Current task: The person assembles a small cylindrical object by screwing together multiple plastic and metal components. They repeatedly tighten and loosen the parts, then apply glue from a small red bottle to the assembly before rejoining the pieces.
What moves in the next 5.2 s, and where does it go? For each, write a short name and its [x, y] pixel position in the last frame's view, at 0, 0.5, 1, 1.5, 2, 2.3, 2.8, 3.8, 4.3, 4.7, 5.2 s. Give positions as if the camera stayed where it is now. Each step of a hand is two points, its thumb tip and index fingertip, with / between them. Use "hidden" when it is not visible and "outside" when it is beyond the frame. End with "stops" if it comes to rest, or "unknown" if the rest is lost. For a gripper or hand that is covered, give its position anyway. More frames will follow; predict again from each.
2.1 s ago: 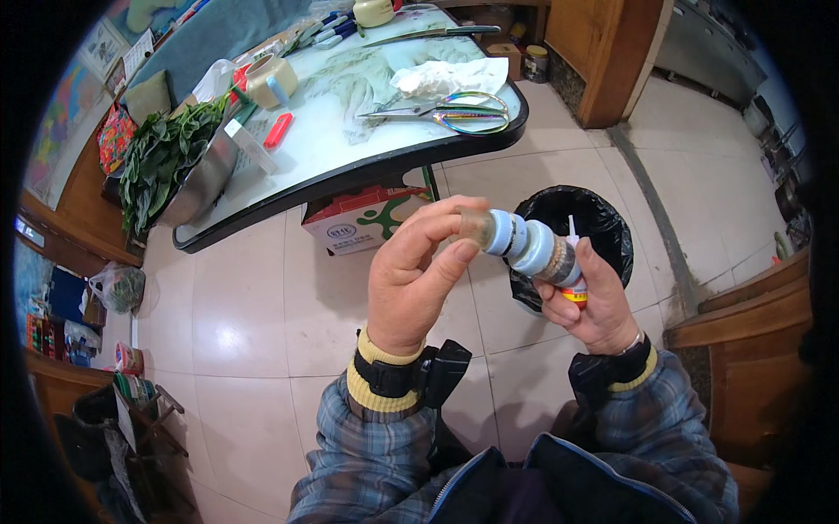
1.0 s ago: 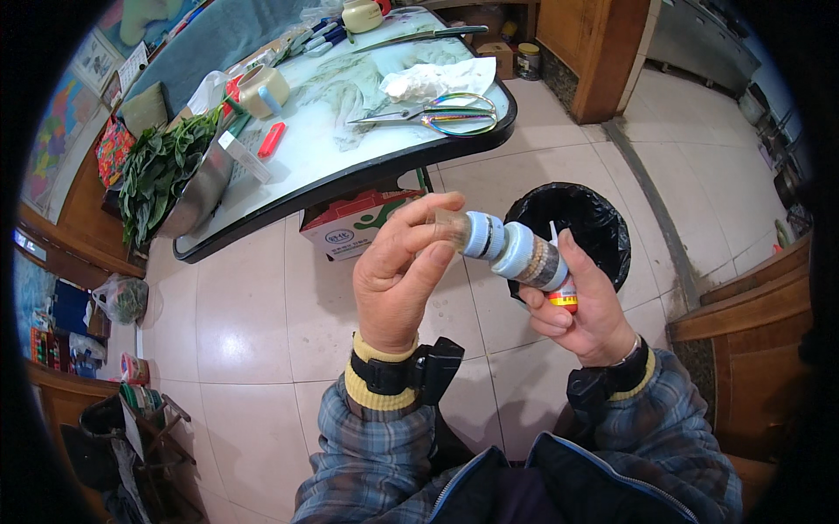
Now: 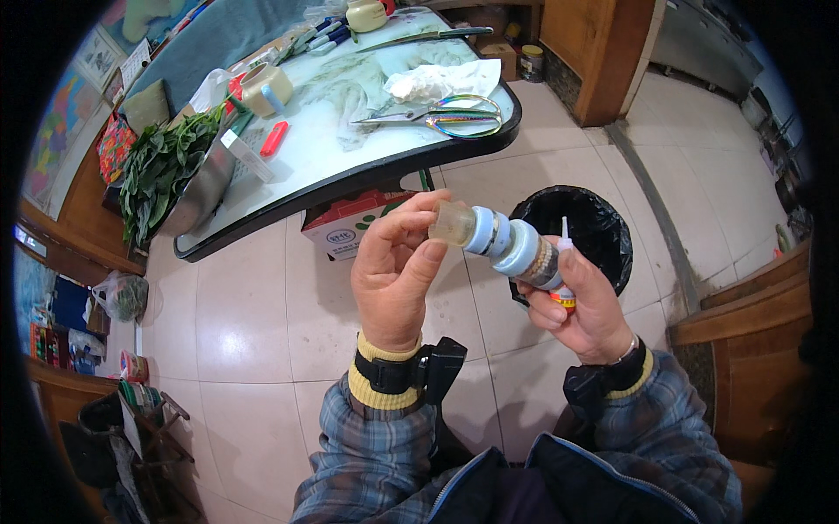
light blue cylindrical water filter: [511, 245] [509, 245] [498, 248] [493, 251] [488, 251] [487, 251] [493, 250] [412, 235] [343, 225] [291, 237] [334, 229]
small red glue bottle: [564, 283] [578, 256] [561, 270] [554, 277] [541, 282] [542, 283] [547, 277] [550, 258] [459, 210] [332, 144] [330, 142]
left hand: [444, 245]/[429, 213] [454, 248]/[437, 201] [497, 259]/[496, 207] [502, 262]/[490, 215] [484, 264]/[489, 199] [471, 260]/[488, 208] [485, 264]/[495, 209] [406, 248]/[401, 190] [340, 219]/[336, 198] [283, 227]/[280, 213] [316, 219]/[325, 194]
right hand: [575, 237]/[526, 245] [545, 275]/[538, 226] [530, 277]/[526, 235] [522, 283]/[519, 245] [529, 284]/[504, 253] [528, 285]/[504, 254] [533, 273]/[506, 251] [537, 263]/[522, 234] [465, 222]/[458, 202] [339, 140]/[346, 125] [445, 169]/[434, 155]

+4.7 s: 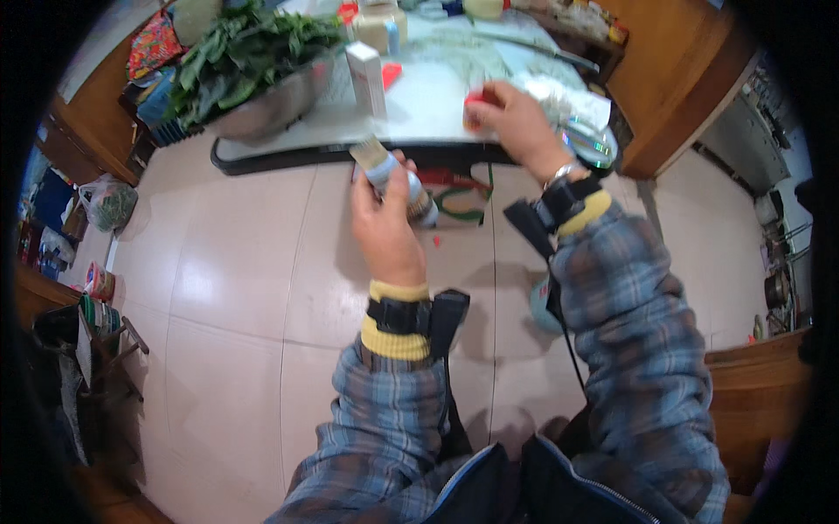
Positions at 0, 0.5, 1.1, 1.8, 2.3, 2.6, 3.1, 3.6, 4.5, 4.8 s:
light blue cylindrical water filter: [397, 183] [464, 193] [590, 263] [594, 266] [586, 262] [583, 259] [593, 269] [616, 308] [634, 293] [610, 260]
left hand: [398, 170]/[387, 154] [459, 176]/[459, 155] [601, 257]/[595, 234] [607, 263]/[596, 231] [600, 261]/[590, 230] [597, 258]/[586, 229] [596, 254]/[600, 232] [623, 277]/[625, 286] [640, 311]/[627, 292] [619, 271]/[609, 259]
right hand: [471, 109]/[476, 98] [587, 183]/[568, 165] [651, 289]/[684, 236] [668, 282]/[676, 245] [658, 274]/[665, 238] [658, 265]/[662, 233] [641, 273]/[631, 250] [634, 304]/[613, 263] [670, 304]/[643, 250] [668, 291]/[674, 234]

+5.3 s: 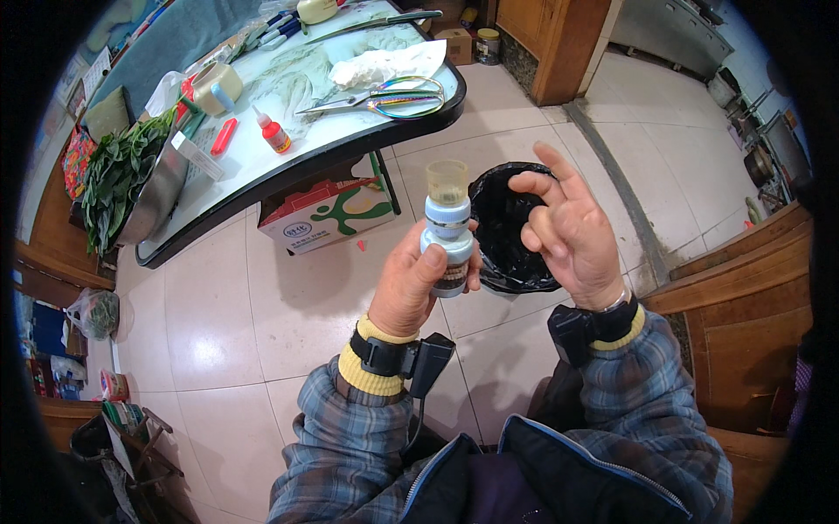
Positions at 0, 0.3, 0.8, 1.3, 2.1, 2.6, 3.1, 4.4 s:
light blue cylindrical water filter: [448, 229] [450, 229] [449, 227] [464, 242] [477, 251] [517, 297] [550, 287] [535, 287]
left hand: [435, 246]/[472, 223] [441, 243]/[472, 223] [439, 251]/[467, 204] [431, 230]/[459, 194] [471, 279]/[481, 215] [524, 334]/[530, 270] [557, 319]/[554, 260] [556, 319]/[533, 261]
right hand: [555, 205]/[538, 150] [557, 212]/[538, 152] [505, 226]/[489, 206] [481, 271]/[458, 239] [491, 287]/[464, 234] [528, 307]/[483, 251] [572, 286]/[518, 240] [526, 283]/[491, 253]

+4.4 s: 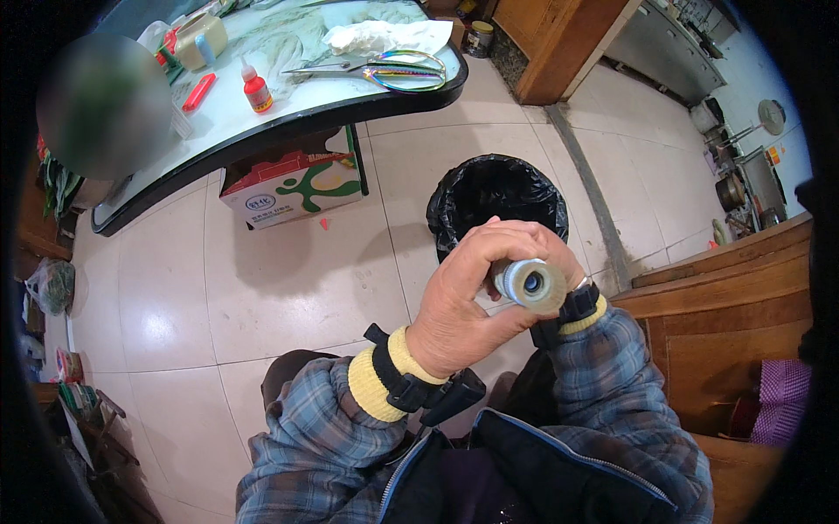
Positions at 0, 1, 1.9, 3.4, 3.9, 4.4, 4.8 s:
light blue cylindrical water filter: [526, 282] [510, 237] [513, 240] [521, 209] [520, 231] [519, 227] [522, 215]
left hand: [546, 316]/[535, 255] [468, 266]/[470, 227] [471, 271]/[463, 242] [469, 253]/[476, 216] [484, 289]/[489, 240] [487, 293]/[489, 238] [474, 260]/[483, 219]
right hand: [515, 277]/[476, 243] [535, 194]/[521, 213] [532, 201]/[525, 219] [570, 175]/[545, 194] [560, 180]/[533, 218] [559, 179]/[530, 217] [562, 175]/[535, 208]

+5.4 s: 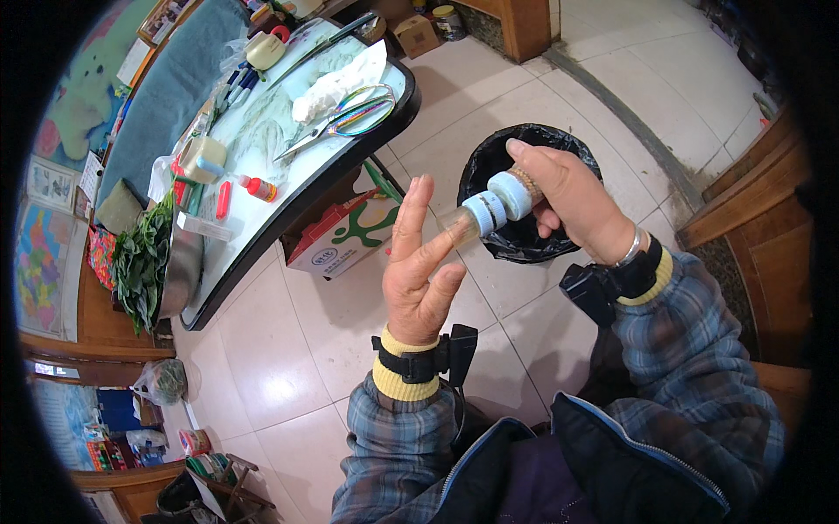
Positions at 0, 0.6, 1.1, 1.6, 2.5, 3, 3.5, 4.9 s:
light blue cylindrical water filter: [498, 203] [478, 207] [461, 219] [464, 220] [463, 219] [461, 218] stops
left hand: [468, 268]/[467, 222] [450, 238]/[448, 212] [420, 246]/[415, 220] [433, 250]/[422, 224] [430, 252]/[420, 227] [436, 247]/[423, 221] [434, 241]/[427, 220] [427, 238]/[421, 212]
right hand: [517, 144]/[513, 188] [498, 168]/[495, 199] [493, 207]/[492, 224] [497, 203]/[493, 222] [493, 203]/[482, 212] [496, 197]/[490, 223] [494, 196]/[483, 219] [491, 217]/[482, 200]

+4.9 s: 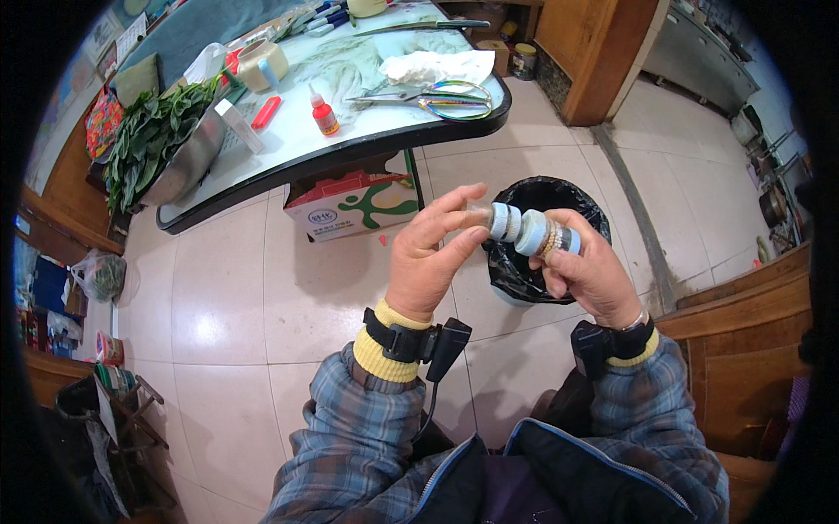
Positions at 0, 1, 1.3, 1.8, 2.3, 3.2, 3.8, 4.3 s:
right hand: [548, 243]/[535, 226] [559, 235]/[541, 225] [565, 224]/[540, 227] [571, 215]/[541, 221] [564, 220]/[542, 231] [559, 228]/[543, 210] [570, 215]/[535, 232] [568, 222]/[530, 238]

